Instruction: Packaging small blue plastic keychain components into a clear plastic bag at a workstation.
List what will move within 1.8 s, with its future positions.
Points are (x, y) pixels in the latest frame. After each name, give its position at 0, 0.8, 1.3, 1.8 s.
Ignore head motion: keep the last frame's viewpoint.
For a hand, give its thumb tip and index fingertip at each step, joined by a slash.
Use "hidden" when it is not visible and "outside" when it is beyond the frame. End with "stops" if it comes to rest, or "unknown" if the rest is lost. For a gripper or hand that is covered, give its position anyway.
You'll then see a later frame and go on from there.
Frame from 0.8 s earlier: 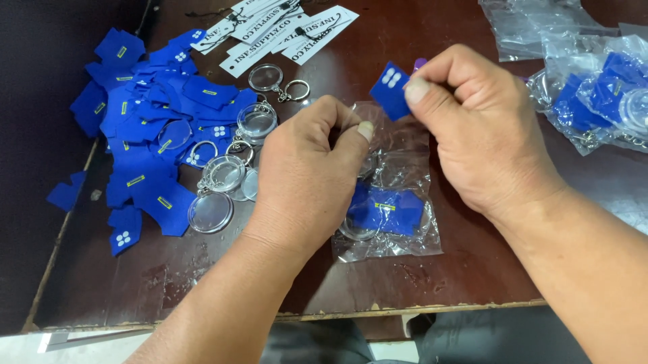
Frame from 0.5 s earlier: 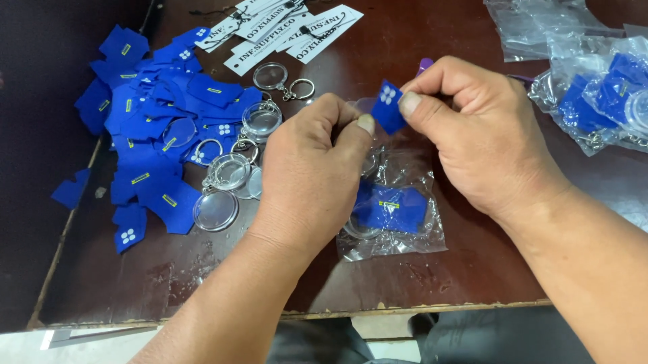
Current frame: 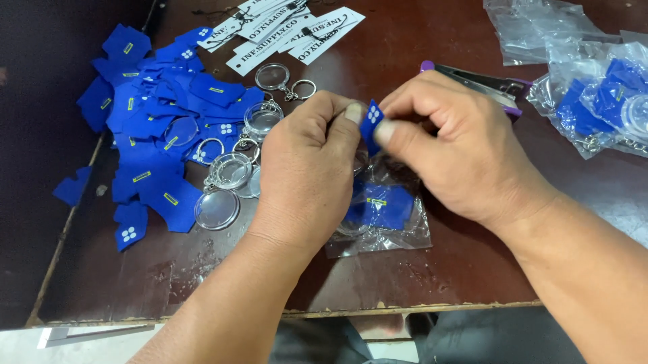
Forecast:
blue piece with four white dots: (372, 126) (431, 55) (414, 67) (391, 113)
left hand: (355, 112)/(364, 131) (361, 122)/(363, 139) (369, 127)/(359, 147) (350, 106)/(352, 136)
right hand: (382, 129)/(382, 129) (435, 73)/(433, 85) (426, 82)/(427, 94) (404, 127)/(424, 148)

